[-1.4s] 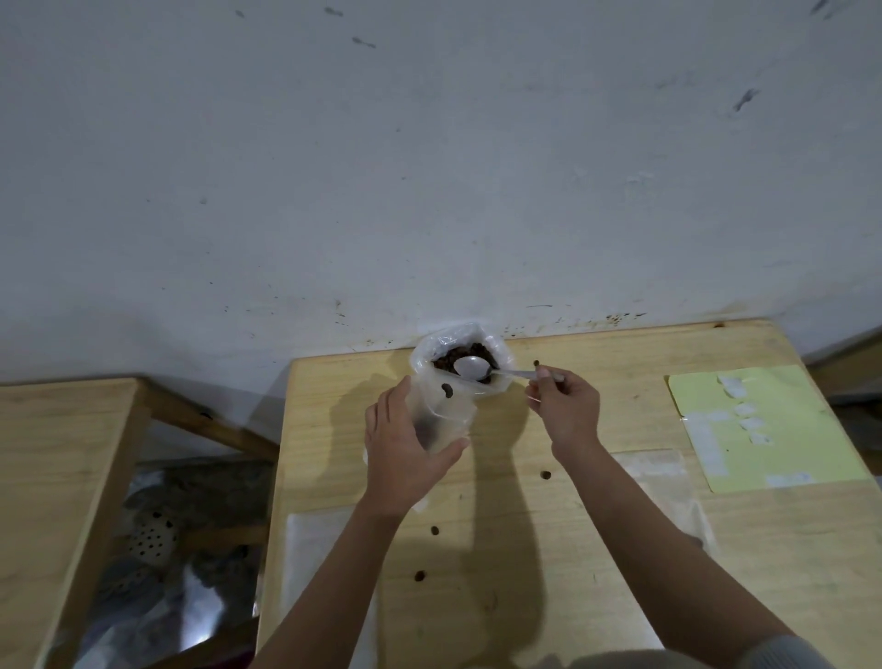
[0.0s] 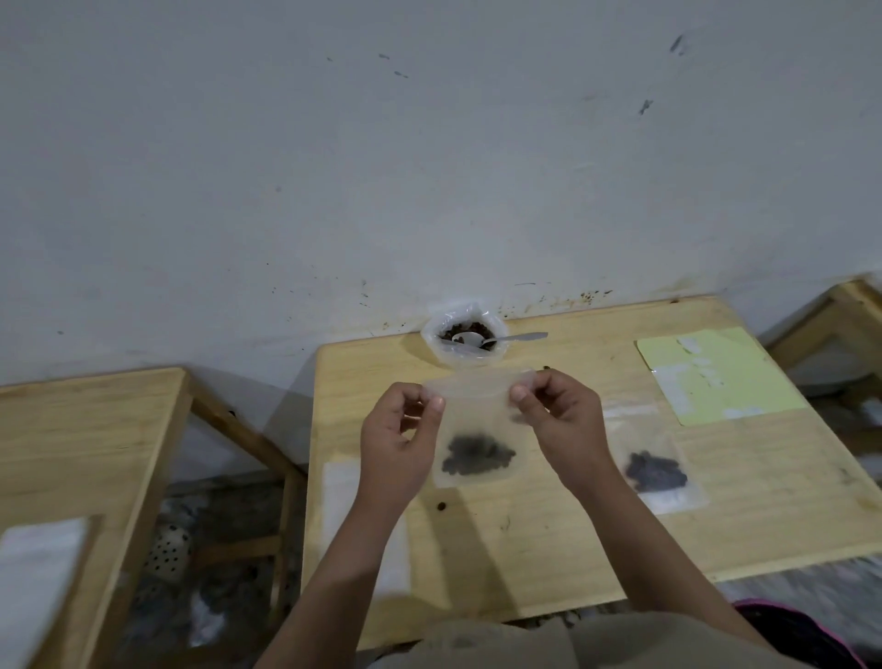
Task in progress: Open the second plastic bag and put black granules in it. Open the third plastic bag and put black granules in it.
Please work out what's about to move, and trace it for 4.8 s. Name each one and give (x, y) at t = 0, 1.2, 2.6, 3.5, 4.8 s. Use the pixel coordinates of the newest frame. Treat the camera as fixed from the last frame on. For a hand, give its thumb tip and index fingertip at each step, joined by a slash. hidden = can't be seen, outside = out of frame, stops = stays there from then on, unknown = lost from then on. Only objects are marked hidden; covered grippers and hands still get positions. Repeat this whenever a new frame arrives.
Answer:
translucent zip bag: (477, 428) (618, 450) (636, 448) (650, 439) (650, 439)
translucent zip bag: (358, 527) (358, 527) (358, 527) (372, 520) (500, 404)
left hand: (440, 397)/(436, 406) (620, 414)/(616, 411) (611, 479)/(578, 440) (367, 527)/(335, 493) (524, 389)/(502, 383)
right hand: (510, 389)/(516, 395) (655, 398)/(659, 404) (655, 446)/(644, 425) (392, 488)/(398, 482) (524, 416)/(538, 424)

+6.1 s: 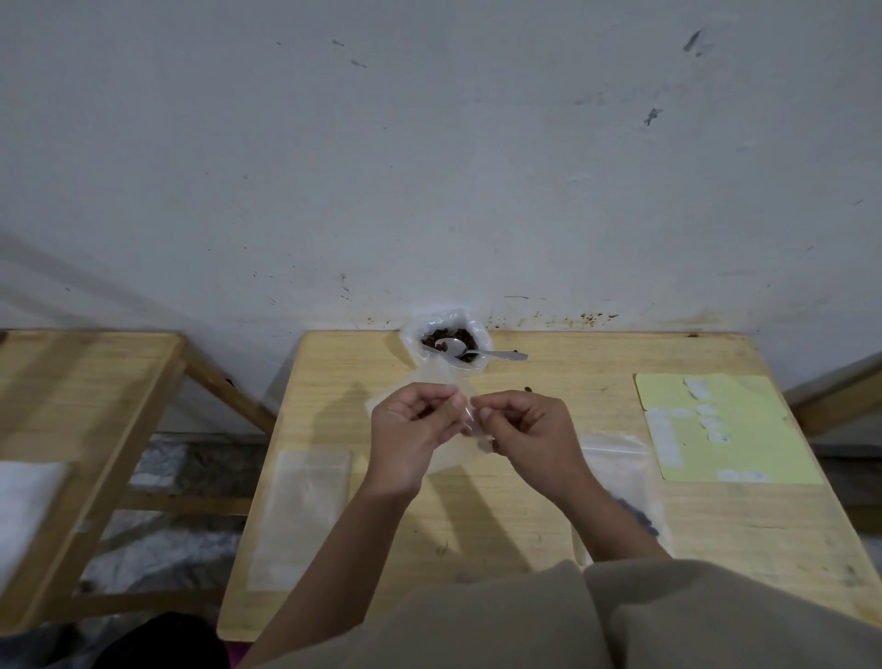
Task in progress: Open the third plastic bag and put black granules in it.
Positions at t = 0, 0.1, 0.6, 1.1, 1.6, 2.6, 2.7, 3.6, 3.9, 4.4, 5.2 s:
metal spoon: (481, 352) (481, 352) (481, 352) (481, 352) (481, 352) (481, 352) (481, 352) (484, 341) (488, 353) (507, 341) (489, 345)
translucent zip bag: (438, 425) (436, 427) (443, 438) (445, 428) (432, 411) (431, 395) (429, 384) (443, 361) (443, 359) (424, 364) (428, 366)
left hand: (461, 402)/(455, 395) (462, 402)/(456, 398) (446, 413)/(441, 411) (451, 404)/(434, 400) (487, 447)/(435, 347) (460, 433)/(418, 375) (453, 421)/(411, 373) (464, 407)/(434, 351) (465, 406)/(433, 349) (447, 405)/(412, 353) (449, 407)/(415, 356)
right hand: (481, 411)/(471, 404) (480, 411)/(472, 405) (481, 421)/(471, 419) (490, 402)/(466, 404) (463, 410)/(470, 398) (449, 400)/(459, 391) (456, 366)/(466, 377) (502, 336)/(493, 338) (511, 345)/(497, 349) (543, 333)/(528, 338) (506, 339)/(499, 340)

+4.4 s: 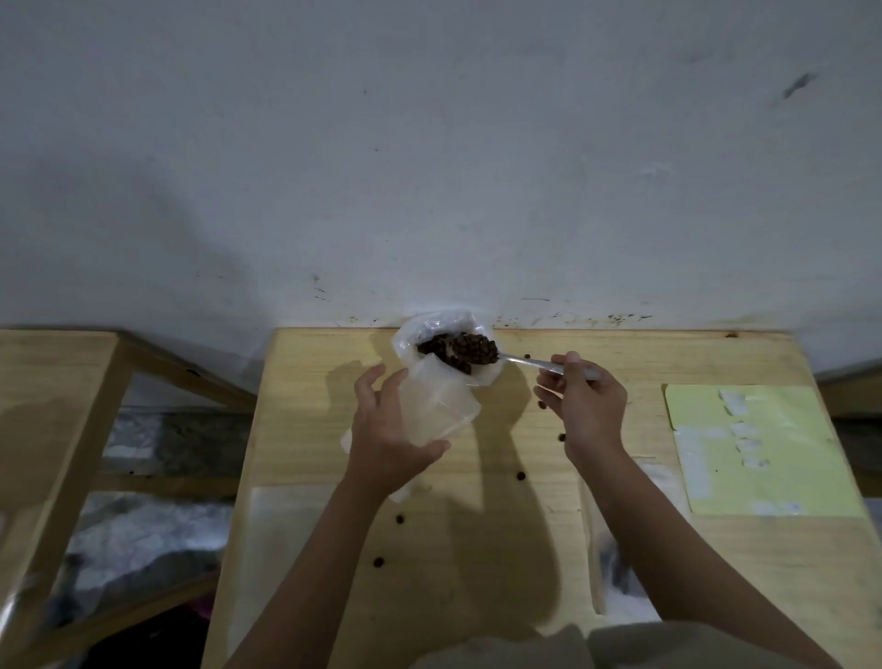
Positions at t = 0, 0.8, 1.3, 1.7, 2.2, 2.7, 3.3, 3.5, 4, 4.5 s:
metal spoon: (525, 361) (501, 362) (492, 364) (517, 363) (506, 355) (470, 367) (507, 365) (502, 375) (501, 364) (484, 369)
translucent zip bag: (426, 414) (430, 410) (429, 404) (416, 410) (412, 406) (420, 406) (410, 412) (410, 415) (403, 423) (409, 442)
left hand: (452, 445)/(407, 372) (453, 440)/(411, 373) (457, 436)/(412, 368) (442, 441)/(396, 373) (440, 432)/(387, 366) (445, 435)/(402, 368) (433, 440)/(382, 372) (434, 437)/(383, 369) (439, 444)/(365, 375) (460, 448)/(354, 371)
right hand: (571, 355)/(552, 362) (523, 359)/(514, 358) (521, 358)/(507, 362) (559, 357)/(543, 363) (540, 354)/(530, 353) (495, 363)/(485, 368) (547, 363)/(533, 368) (542, 371)/(527, 375) (532, 364)/(520, 369) (509, 390)/(519, 368)

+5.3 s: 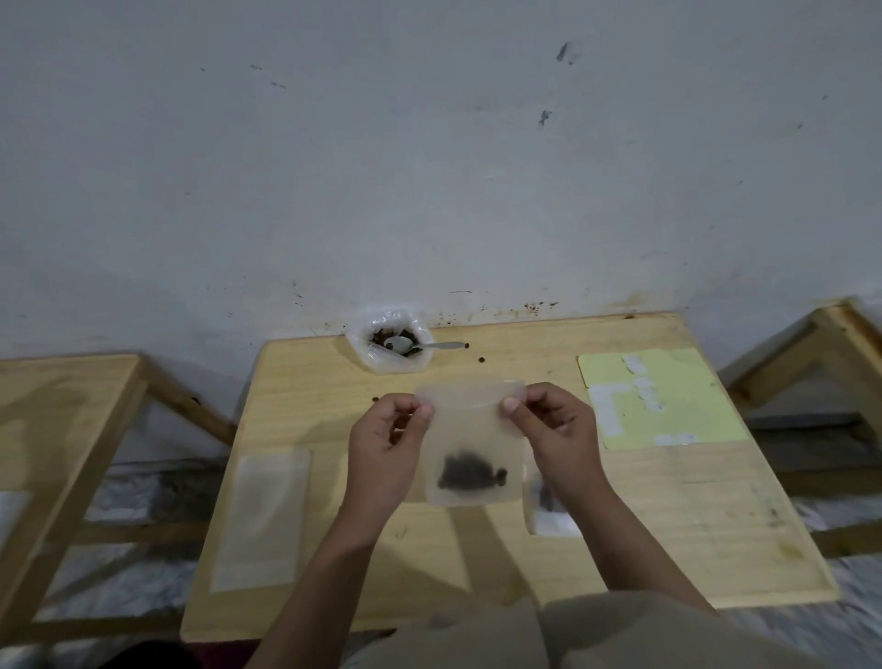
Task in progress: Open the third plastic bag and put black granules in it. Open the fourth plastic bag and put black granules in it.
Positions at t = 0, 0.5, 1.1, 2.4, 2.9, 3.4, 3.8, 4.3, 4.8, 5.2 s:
translucent zip bag: (471, 444) (539, 452) (544, 461) (565, 476) (573, 477) stops
translucent zip bag: (262, 521) (262, 521) (262, 521) (262, 521) (262, 521) (280, 514) (276, 514) (277, 511) (288, 516) (296, 516)
left hand: (428, 408)/(431, 414) (501, 410)/(498, 421) (524, 410)/(525, 412) (555, 484)/(544, 464) (411, 486)/(403, 466) (265, 522)/(245, 494) (267, 526)/(242, 495) (239, 483)/(235, 462) (272, 477)/(269, 463) (310, 460)/(282, 455)
right hand: (503, 402)/(509, 411) (547, 417)/(553, 417) (549, 411)/(547, 415) (573, 459)/(584, 438) (457, 462)/(453, 447) (293, 482)/(311, 466) (287, 483)/(295, 467) (302, 481)/(302, 462) (316, 472)/(309, 460) (318, 489)/(324, 473)

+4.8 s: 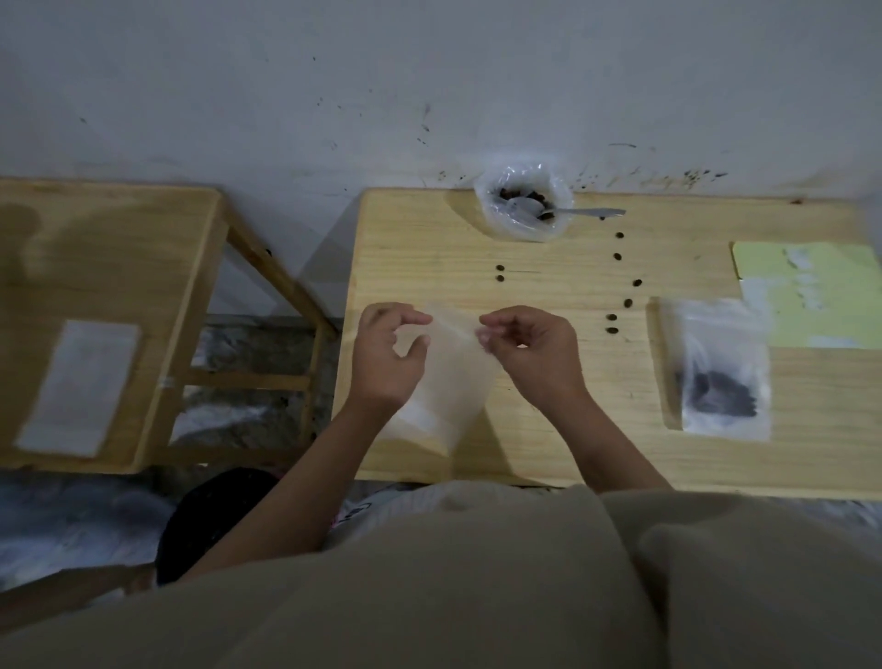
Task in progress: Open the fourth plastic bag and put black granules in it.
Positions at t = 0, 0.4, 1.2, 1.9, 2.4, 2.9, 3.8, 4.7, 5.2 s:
translucent zip bag: (442, 377) (459, 379) (484, 385) (487, 391) (508, 367) (501, 333) (498, 325) (508, 265) (531, 248)
left hand: (423, 336)/(430, 321) (483, 322)/(448, 314) (484, 338)/(476, 330) (492, 326)/(490, 339) (492, 339)/(476, 340) (490, 322)/(474, 320) (485, 315)/(479, 303) (519, 342)/(463, 219) (528, 321)/(496, 212)
right hand: (481, 336)/(481, 322) (488, 353)/(498, 337) (499, 359)/(507, 353) (499, 350)/(505, 342) (521, 339)/(526, 339) (522, 324)/(507, 319) (513, 320)/(494, 311) (527, 271)/(548, 256) (542, 260)/(551, 240)

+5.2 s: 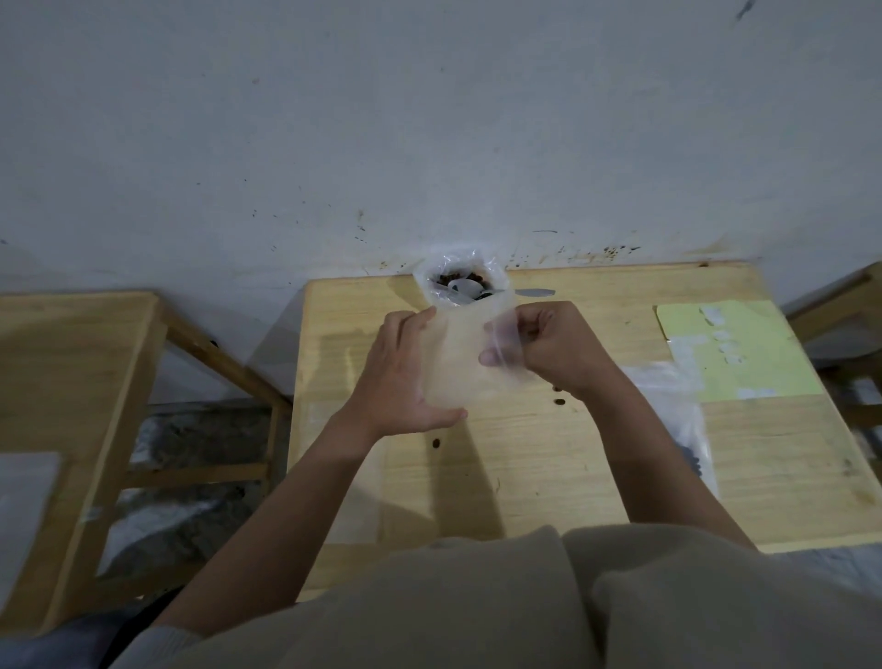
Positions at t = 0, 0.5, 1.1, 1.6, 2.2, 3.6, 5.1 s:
translucent zip bag: (464, 350) (453, 349) (445, 361) (449, 367) (440, 339) (443, 324) (439, 325)
left hand: (472, 416)/(432, 310) (457, 413)/(412, 317) (456, 414)/(403, 320) (485, 396)/(442, 319) (467, 359)/(422, 306) (468, 344)/(428, 283) (463, 346)/(425, 278)
right hand: (476, 361)/(484, 340) (482, 363)/(472, 325) (468, 363)/(489, 365) (452, 374)/(471, 364) (522, 290)/(525, 298) (555, 277)/(538, 284) (539, 286)/(522, 291)

